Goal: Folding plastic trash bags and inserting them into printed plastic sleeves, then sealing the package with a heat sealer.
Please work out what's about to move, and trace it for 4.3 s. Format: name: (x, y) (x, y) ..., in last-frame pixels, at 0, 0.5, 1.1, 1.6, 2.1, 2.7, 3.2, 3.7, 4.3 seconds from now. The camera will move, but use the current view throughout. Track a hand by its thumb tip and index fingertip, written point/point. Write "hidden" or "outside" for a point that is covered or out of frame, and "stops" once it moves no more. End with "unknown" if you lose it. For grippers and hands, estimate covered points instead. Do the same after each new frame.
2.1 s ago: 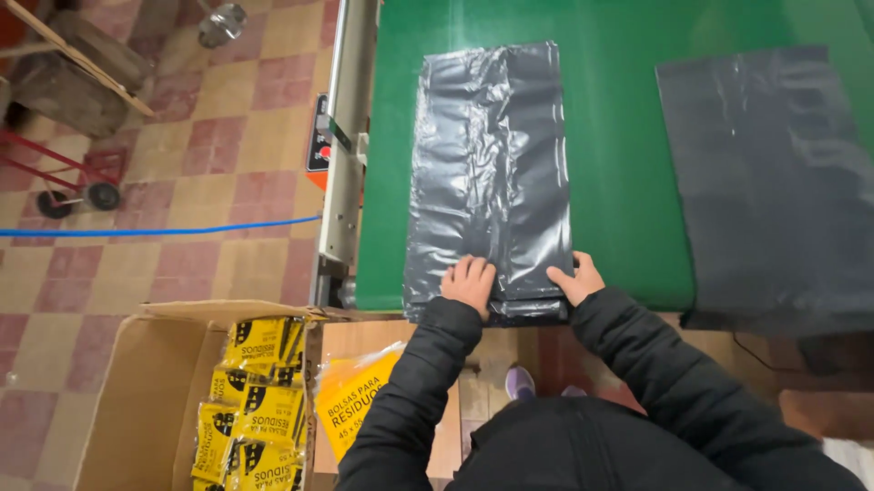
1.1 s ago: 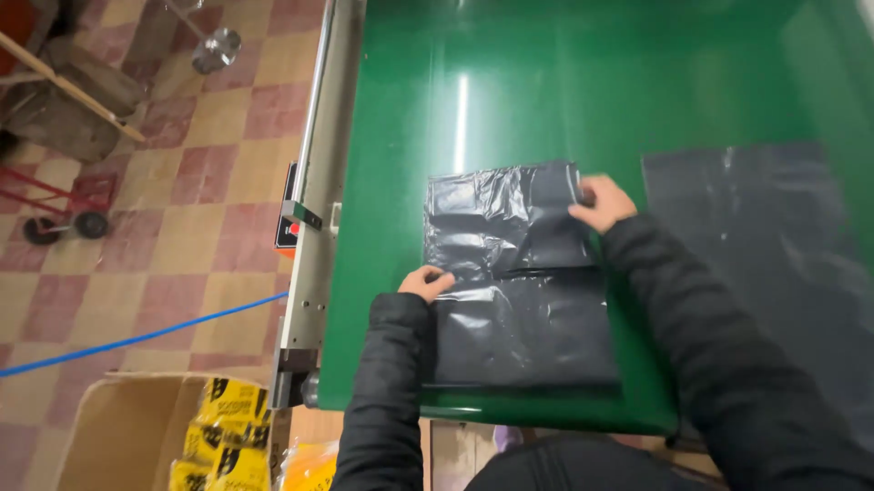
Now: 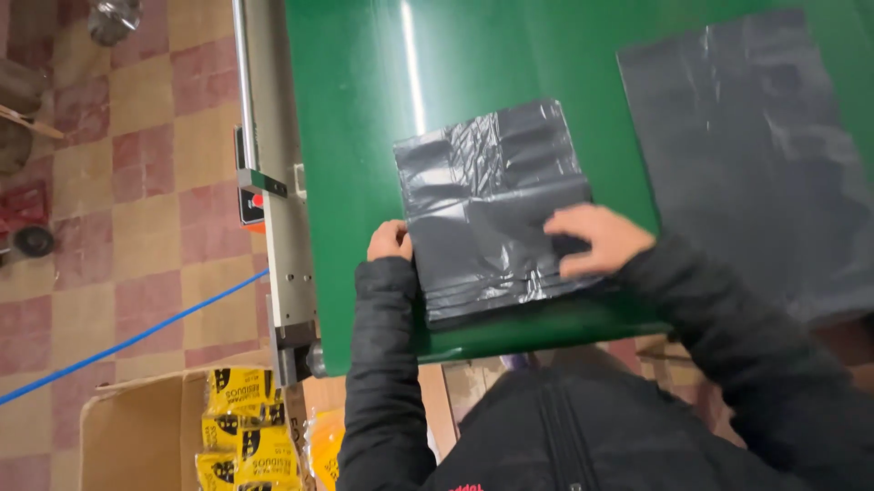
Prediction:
glossy black trash bag stack: (494, 211) (493, 231) (512, 276) (500, 282) (496, 264) (507, 266) (485, 271) (438, 272) (405, 286)
matte black trash bag stack: (748, 164) (748, 164) (748, 164) (748, 164) (748, 164) (748, 164) (748, 164) (687, 215) (678, 182)
left hand: (405, 235)/(403, 231) (451, 283)/(434, 258) (507, 274)/(493, 235) (451, 383)/(441, 351) (457, 365)/(449, 356) (477, 261)/(496, 305) (470, 290)/(473, 279) (603, 332)/(616, 300) (656, 213)/(661, 202)
right hand: (560, 262)/(548, 224) (504, 154)/(503, 137) (498, 278)/(492, 238) (570, 375)/(564, 327) (559, 340)/(574, 336) (561, 346)/(554, 333) (559, 312)/(551, 314) (739, 343)/(687, 327) (775, 203)/(756, 173)

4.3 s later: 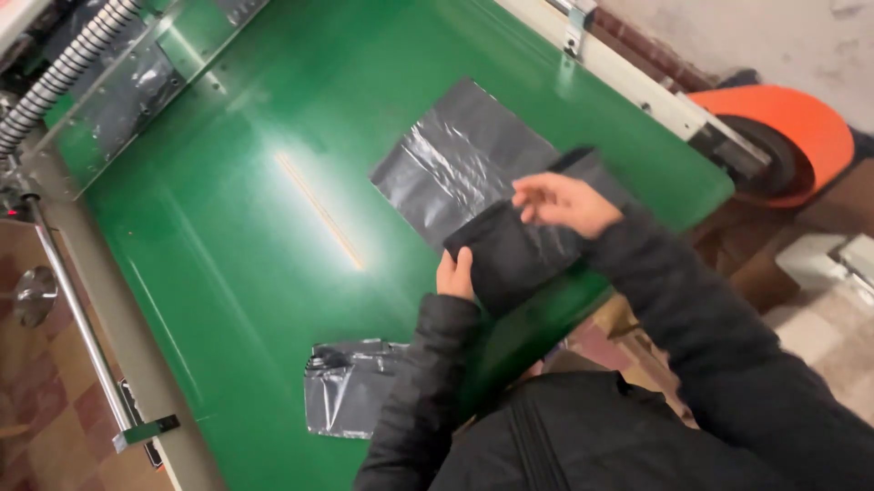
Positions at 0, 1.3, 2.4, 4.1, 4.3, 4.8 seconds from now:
matte black trash bag stack: (498, 198) (510, 205) (537, 278) (481, 256) (502, 309) (500, 349)
yellow printed plastic sleeve: outside outside hidden outside outside (374, 308)
left hand: (471, 254)/(473, 240) (434, 238)/(423, 243) (489, 255)/(467, 253) outside outside (430, 310)/(421, 307)
right hand: (541, 209)/(521, 184) (615, 191)/(582, 184) (573, 262)/(589, 231) (482, 263)/(497, 256) (515, 303)/(528, 294) (531, 332)/(520, 308)

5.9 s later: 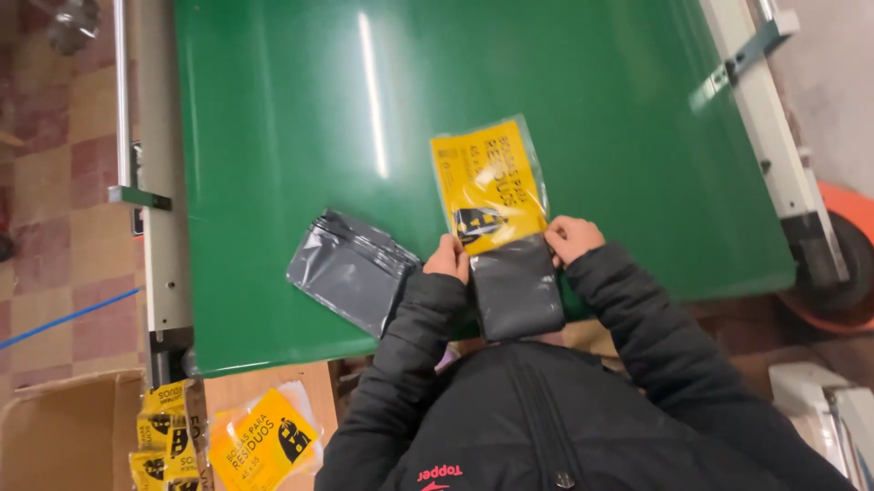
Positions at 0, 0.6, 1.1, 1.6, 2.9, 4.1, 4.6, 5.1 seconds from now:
glossy black trash bag stack: (352, 270) (352, 270) (365, 259) (429, 226) (474, 290) (413, 307) (427, 322) (423, 251)
matte black trash bag stack: (516, 286) (500, 244) hidden hidden hidden hidden hidden hidden
yellow printed plastic sleeve: (489, 187) (482, 204) (483, 235) stops
yellow printed plastic sleeve: (266, 439) (266, 439) (266, 439) (266, 439) (341, 211) (342, 235) (389, 280) (393, 258)
left hand: (464, 249)/(455, 246) (445, 253)/(435, 251) (281, 269)/(250, 254) (244, 347)/(243, 348) (349, 261)/(336, 249) (318, 308)/(308, 308) (352, 355)/(346, 354) (313, 316)/(303, 308)
right hand: (546, 231)/(548, 238) (553, 214)/(556, 229) (344, 297)/(340, 257) (377, 256)/(391, 232) (449, 294)/(444, 270) (394, 256)/(398, 253) (438, 320)/(442, 324) (420, 226)/(424, 239)

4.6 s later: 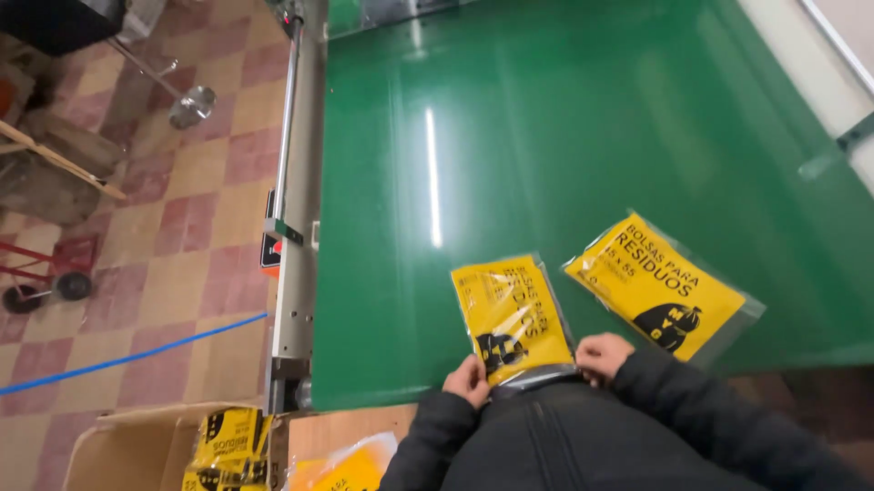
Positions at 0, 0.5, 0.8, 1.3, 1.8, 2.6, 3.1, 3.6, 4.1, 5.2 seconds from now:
glossy black trash bag stack: (533, 378) (549, 296) (577, 237) hidden hidden hidden hidden hidden hidden hidden
yellow printed plastic sleeve: (660, 286) (660, 286) (660, 286) (660, 286) (592, 247) (709, 385) (792, 483) outside outside outside
yellow printed plastic sleeve: (512, 321) (543, 287) (572, 212) (607, 215) (607, 230) outside (815, 488) (846, 490) (831, 442) (848, 438)
left hand: (485, 380)/(480, 378) (483, 319)/(477, 310) (517, 257)/(510, 251) (632, 238)/(615, 204) (646, 258)/(613, 215) (759, 402)/(781, 379) (804, 414)/(798, 418) (853, 408)/(828, 391) (845, 358)/(829, 345) (857, 349)/(838, 334)
right hand: (577, 359)/(580, 365) (602, 249)/(605, 261) (633, 199)/(634, 209) (673, 253)/(675, 255) (668, 256)/(678, 247) (842, 429)/(855, 409) outside outside outside outside

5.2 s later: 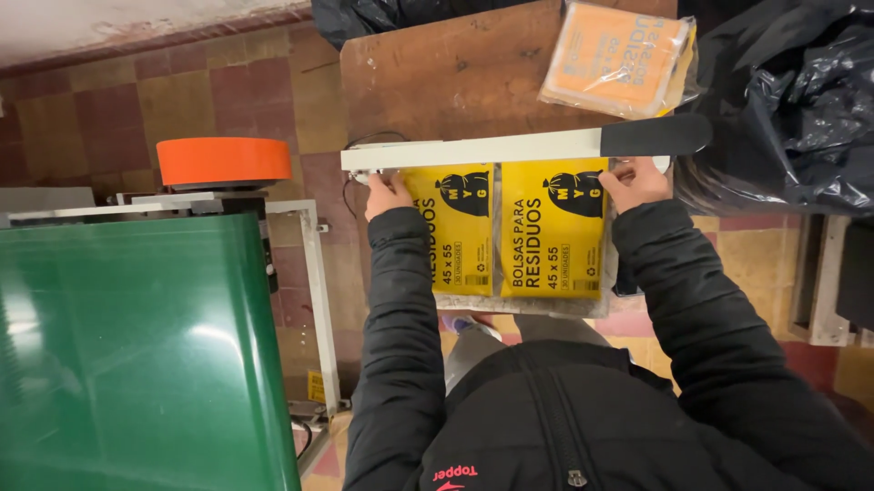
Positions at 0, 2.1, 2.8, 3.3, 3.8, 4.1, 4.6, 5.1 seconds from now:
yellow printed plastic sleeve: (553, 232) (570, 196) stops
yellow printed plastic sleeve: (451, 232) (444, 200) (457, 181) (476, 160) (475, 167) (476, 178) (469, 192) (456, 215)
white heat sealer arm: (526, 146) hidden hidden (497, 90) (482, 91) (481, 103) (469, 119) (480, 138)
left hand: (397, 174)/(386, 179) (476, 204)/(434, 167) (491, 209)/(439, 166) (509, 203)/(456, 161) (501, 195)/(446, 163) (501, 204)/(448, 171) (491, 214)/(441, 185) (457, 215)/(403, 201)

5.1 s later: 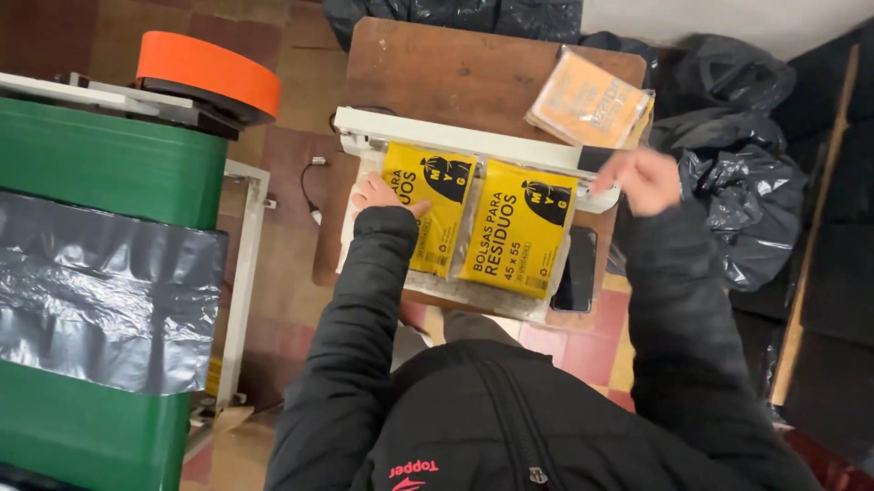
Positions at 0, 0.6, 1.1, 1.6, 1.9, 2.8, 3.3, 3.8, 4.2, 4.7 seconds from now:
yellow printed plastic sleeve: (519, 229) (543, 283) outside outside outside hidden hidden hidden hidden hidden
yellow printed plastic sleeve: (423, 207) (407, 281) outside outside outside hidden hidden hidden hidden hidden
left hand: (425, 208)/(372, 176) (384, 297)/(363, 278) outside outside outside outside outside outside outside outside
right hand: (606, 171)/(599, 182) (559, 292)/(554, 262) outside outside outside (202, 455)/(219, 450) (206, 456)/(232, 452) (196, 460)/(226, 453) outside/(183, 453) (151, 409)/(167, 411)

